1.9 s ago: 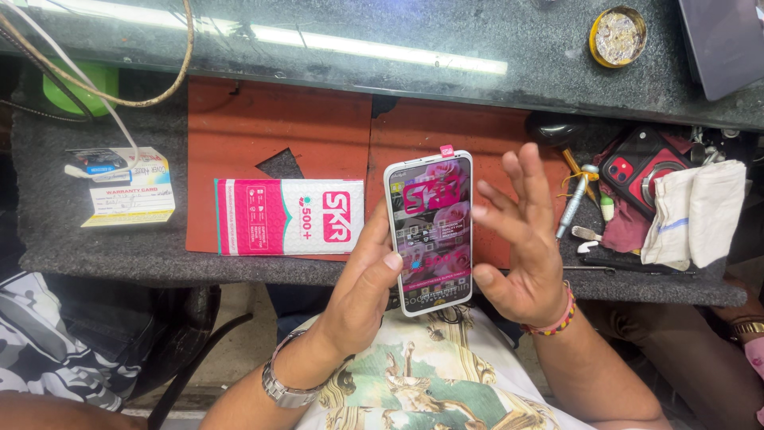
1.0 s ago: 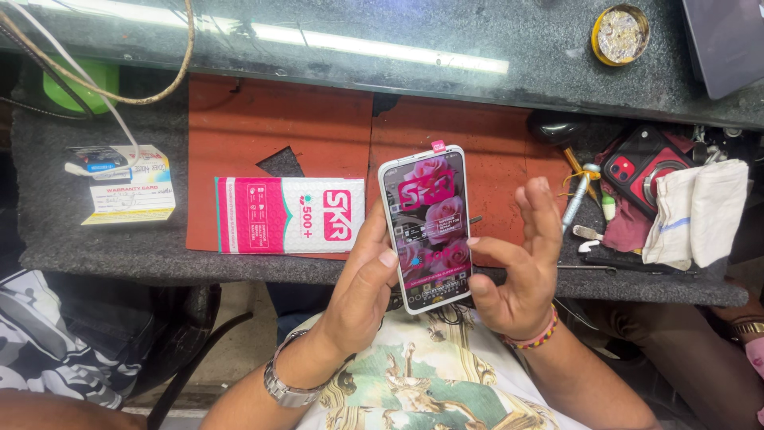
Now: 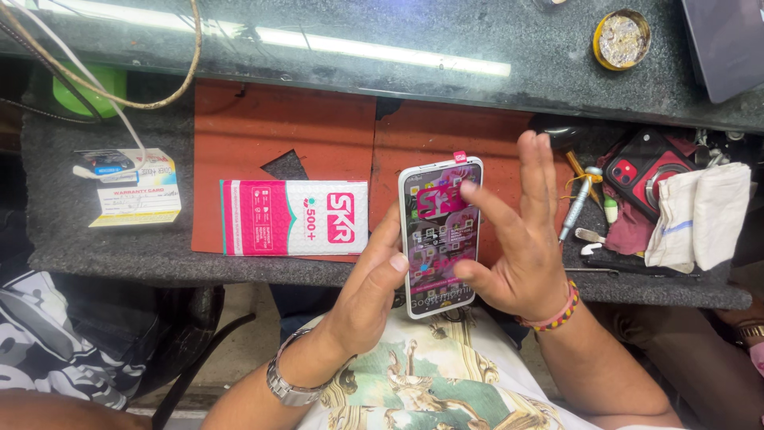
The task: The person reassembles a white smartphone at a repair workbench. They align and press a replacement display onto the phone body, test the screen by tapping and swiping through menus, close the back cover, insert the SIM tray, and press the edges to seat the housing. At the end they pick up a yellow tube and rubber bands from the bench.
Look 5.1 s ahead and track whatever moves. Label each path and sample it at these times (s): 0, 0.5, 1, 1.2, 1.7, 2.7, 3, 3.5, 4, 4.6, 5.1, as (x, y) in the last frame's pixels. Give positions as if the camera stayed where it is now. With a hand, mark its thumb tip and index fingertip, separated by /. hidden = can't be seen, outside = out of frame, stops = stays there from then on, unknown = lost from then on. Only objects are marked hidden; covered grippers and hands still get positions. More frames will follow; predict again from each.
white smartphone with SKR screen film: (442, 236) (431, 227) (430, 222) (435, 226) (428, 217) (405, 200) (410, 205) (408, 205) (398, 194) (413, 206) (400, 191)
left hand: (402, 259)/(428, 192) (391, 249)/(411, 187) (392, 256)/(412, 187) (399, 261)/(421, 192) (382, 252)/(414, 179) (349, 245)/(381, 158) (350, 250)/(390, 164) (337, 246)/(388, 163) (322, 234)/(376, 154) (342, 248)/(393, 168) (325, 228)/(376, 150)
right hand: (454, 270)/(466, 188) (464, 310)/(455, 260) (443, 288)/(469, 210) (437, 268)/(478, 179) (406, 307)/(422, 231) (408, 309)/(418, 231) (391, 287)/(402, 198) (400, 287)/(420, 199) (406, 321)/(416, 245) (377, 286)/(389, 190) (421, 306)/(433, 232)

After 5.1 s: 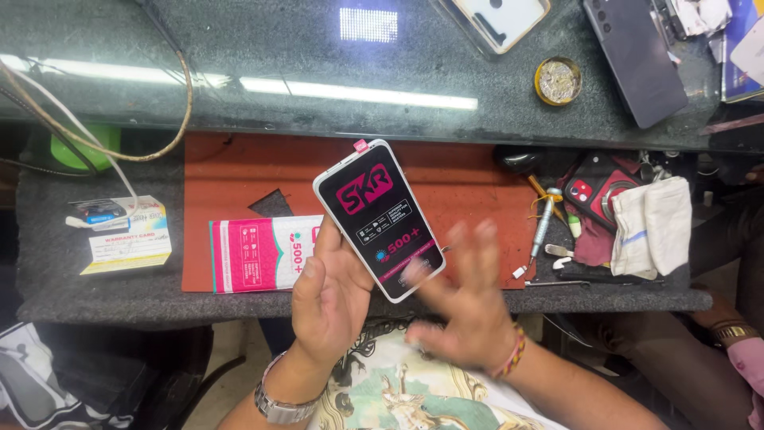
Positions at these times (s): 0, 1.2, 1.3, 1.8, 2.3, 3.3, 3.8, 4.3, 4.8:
white smartphone with SKR screen film: (380, 220) (370, 215) (375, 219) (377, 225) (373, 222) (394, 244) (391, 248) (394, 247) (385, 269)
left hand: (310, 259)/(355, 184) (296, 259)/(349, 183) (301, 263)/(350, 184) (309, 268)/(359, 189) (295, 261)/(350, 188) (320, 271)/(370, 207) (335, 274)/(363, 208) (318, 254)/(375, 216) (301, 239)/(401, 221)
right hand: (409, 330)/(415, 257) (403, 354)/(404, 279) (395, 335)/(399, 261) (372, 285)/(385, 192) (418, 344)/(430, 277) (430, 290)/(444, 240) (427, 287)/(436, 242) (456, 259)/(433, 246) (441, 278)/(418, 268)

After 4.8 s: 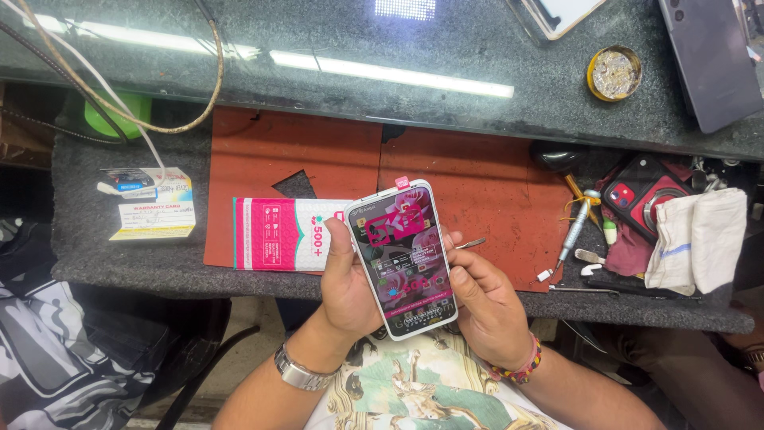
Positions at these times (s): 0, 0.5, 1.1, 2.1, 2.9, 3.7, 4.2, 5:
white smartphone with SKR screen film: (403, 259) (402, 267) (409, 258) (383, 288) (436, 243) (442, 131) (449, 125) (452, 118)
left hand: (322, 222)/(425, 212) (323, 233)/(437, 237) (351, 227)/(410, 221) (356, 221)/(439, 228) (440, 286)/(424, 198) (435, 177)/(447, 78) (438, 173)/(442, 65) (428, 174)/(431, 57)
right hand: (460, 273)/(437, 261) (459, 280)/(435, 276) (464, 283)/(437, 265) (435, 329)/(426, 299) (485, 244)/(476, 212) (530, 163)/(521, 153) (527, 154)/(524, 145) (532, 157)/(533, 115)

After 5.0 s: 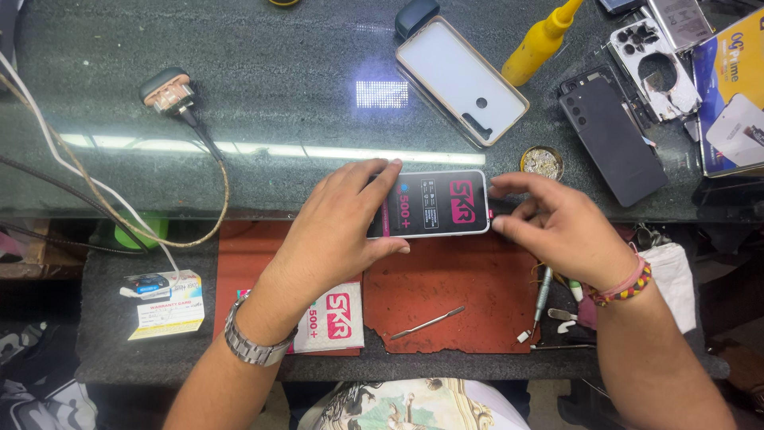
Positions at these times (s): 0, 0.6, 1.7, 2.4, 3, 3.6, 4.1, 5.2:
white smartphone with SKR screen film: (420, 204) (421, 207) (416, 217) (403, 311) (424, 380) (428, 384) (427, 386) (391, 360)
left hand: (407, 252)/(397, 159) (406, 252)/(391, 160) (411, 280)/(380, 146) (430, 317)/(386, 230) (433, 387)/(428, 286) (438, 395)/(434, 293) (437, 396)/(433, 292) (378, 307)/(382, 291)
right hand: (498, 226)/(494, 190) (494, 225)/(488, 211) (455, 256)/(447, 171) (414, 374)/(397, 323) (469, 371)/(492, 364) (472, 391)/(508, 377) (468, 394)/(504, 380) outside

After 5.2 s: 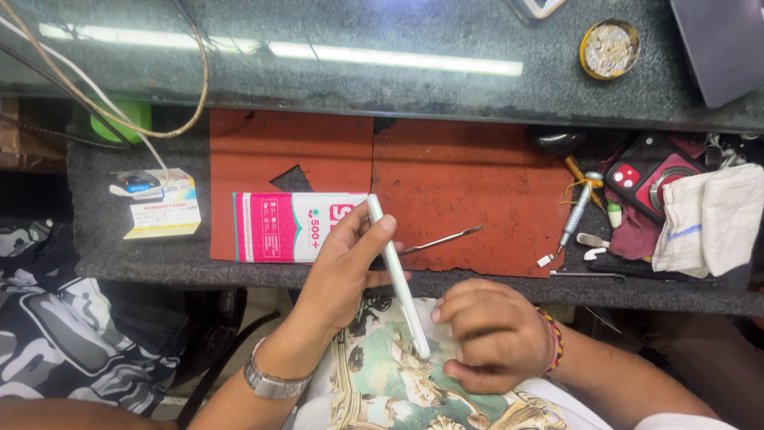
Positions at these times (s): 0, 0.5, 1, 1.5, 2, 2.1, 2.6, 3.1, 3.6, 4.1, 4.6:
white smartphone with SKR screen film: (399, 277) (401, 279) (394, 279) (391, 282) (390, 282) (390, 283) (389, 283) (388, 282) (382, 273) (399, 317) (427, 289)
left hand: (388, 223)/(393, 207) (394, 223)/(401, 213) (382, 225)/(389, 216) (377, 228)/(381, 217) (376, 228)/(379, 216) (376, 229)/(379, 217) (376, 230)/(379, 218) (374, 231)/(378, 219) (367, 277)/(318, 190) (392, 306)/(433, 256) (431, 357)/(420, 231)
right hand: (442, 365)/(463, 352) (443, 382)/(477, 387) (445, 358)/(457, 338) (438, 363)/(456, 350) (443, 359)/(454, 353) (444, 355)/(449, 350) (443, 360)/(435, 353) (439, 360)/(433, 348) (441, 351)/(405, 262) (456, 291)/(437, 272) (448, 309)/(502, 277)

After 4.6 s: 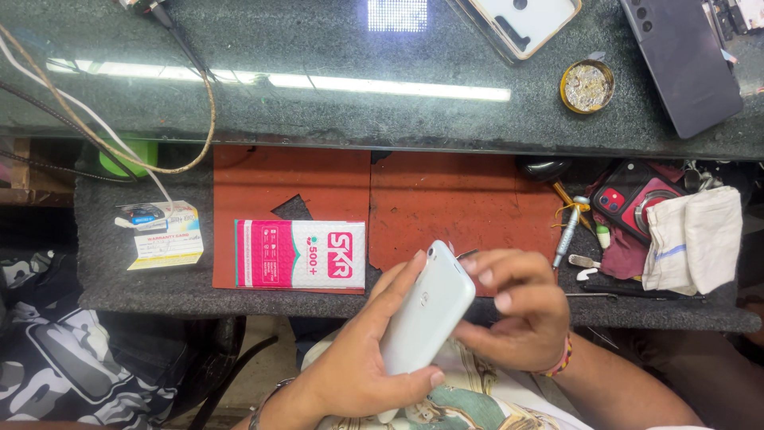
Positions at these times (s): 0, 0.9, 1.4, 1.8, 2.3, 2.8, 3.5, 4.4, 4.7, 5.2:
white smartphone with SKR screen film: (426, 313) (425, 344) (423, 345) (431, 350) (437, 354) (432, 345) (400, 322) (411, 321) (417, 294) (394, 260)
left hand: (432, 382)/(418, 255) (422, 426)/(429, 287) (418, 423)/(425, 292) (423, 429)/(437, 297) outside/(442, 302) (426, 417)/(436, 286) (394, 301)/(451, 282) (425, 365)/(418, 262) (424, 342)/(403, 242) (392, 288)/(405, 210)
right hand: (447, 332)/(498, 300) (450, 370)/(517, 379) (455, 363)/(531, 372) (483, 359)/(532, 371) (490, 364)/(534, 376) (472, 364)/(495, 359) (471, 298)/(432, 265) (457, 165)/(454, 146) (439, 175)/(436, 157) (390, 150)/(390, 137)

